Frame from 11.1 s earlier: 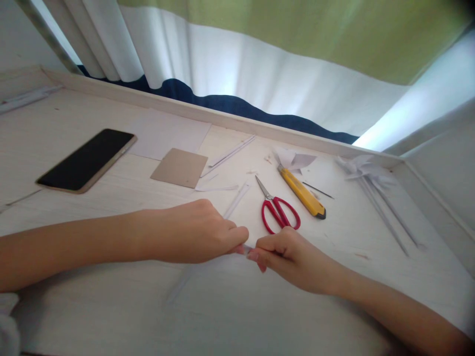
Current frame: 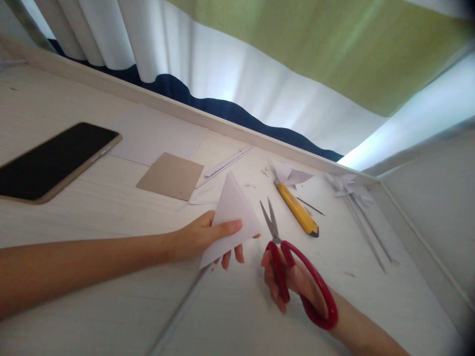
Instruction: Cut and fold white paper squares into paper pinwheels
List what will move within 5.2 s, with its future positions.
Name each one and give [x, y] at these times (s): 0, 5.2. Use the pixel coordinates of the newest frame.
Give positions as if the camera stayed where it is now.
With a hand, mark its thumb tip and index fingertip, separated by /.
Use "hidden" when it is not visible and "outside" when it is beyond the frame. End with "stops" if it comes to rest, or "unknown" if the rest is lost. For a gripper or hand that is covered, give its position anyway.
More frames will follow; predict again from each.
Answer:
red-handled scissors: [284, 255] [277, 273]
left hand: [244, 224]/[254, 238] [243, 231]/[252, 251]
right hand: [301, 273]/[266, 275] [286, 284]/[270, 301]

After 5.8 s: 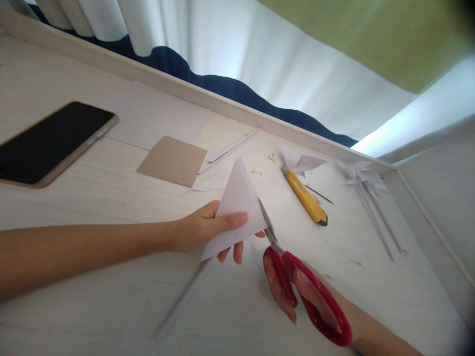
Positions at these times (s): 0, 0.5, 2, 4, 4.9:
right hand: [297, 271]/[275, 293] [298, 269]/[272, 292] [286, 271]/[274, 290] unknown

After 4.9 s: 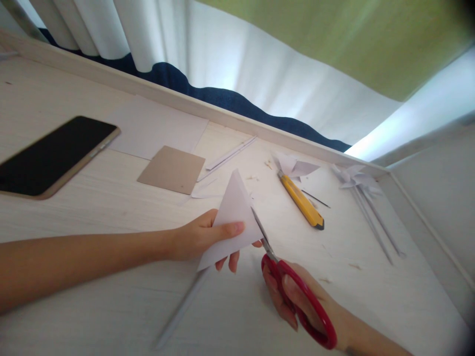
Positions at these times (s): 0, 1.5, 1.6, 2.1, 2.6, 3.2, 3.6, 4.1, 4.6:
folded white paper triangle: [234, 219] [235, 221] [235, 222] [235, 223] [235, 223] [235, 223] [235, 223] [235, 223] [236, 228]
left hand: [249, 227]/[258, 250] [249, 229]/[258, 251] [248, 229]/[258, 251] [249, 230]/[260, 254] [248, 231]/[261, 256] [249, 231]/[255, 256] [248, 230]/[257, 257] [247, 230]/[260, 254] [249, 236]/[258, 264]
right hand: [281, 276]/[273, 298] [284, 286]/[274, 297] [283, 284]/[272, 297] [275, 278]/[268, 299] [278, 282]/[273, 303] [276, 280]/[271, 302] [272, 285]/[268, 305] [270, 285]/[260, 294] [277, 287]/[262, 288]

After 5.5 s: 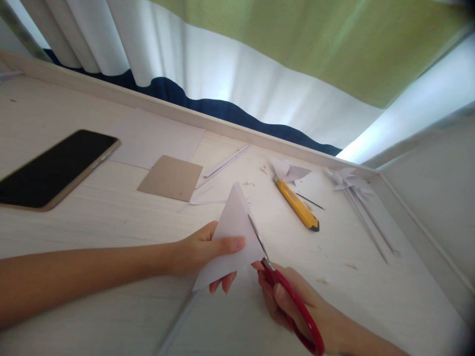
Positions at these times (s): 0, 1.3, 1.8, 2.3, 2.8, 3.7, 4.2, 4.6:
red-handled scissors: [272, 274] [272, 273] [272, 274] [271, 275] [279, 301] [291, 312] [285, 307] [282, 305]
folded white paper triangle: [233, 234] [233, 234] [232, 238] [230, 240] [237, 259] [238, 275] [240, 280] [239, 288]
left hand: [246, 240]/[256, 269] [245, 240]/[257, 270] [245, 240]/[249, 268] [246, 225]/[235, 248] [249, 243]/[237, 274] [255, 254]/[254, 293] [256, 259]/[247, 296] [257, 266]/[254, 313]
right hand: [270, 287]/[268, 305] [270, 284]/[263, 302] [271, 284]/[265, 302] [266, 292]/[272, 310] [265, 336]/[257, 323] [302, 335]/[266, 329] [286, 333]/[266, 333] [282, 325]/[267, 336]

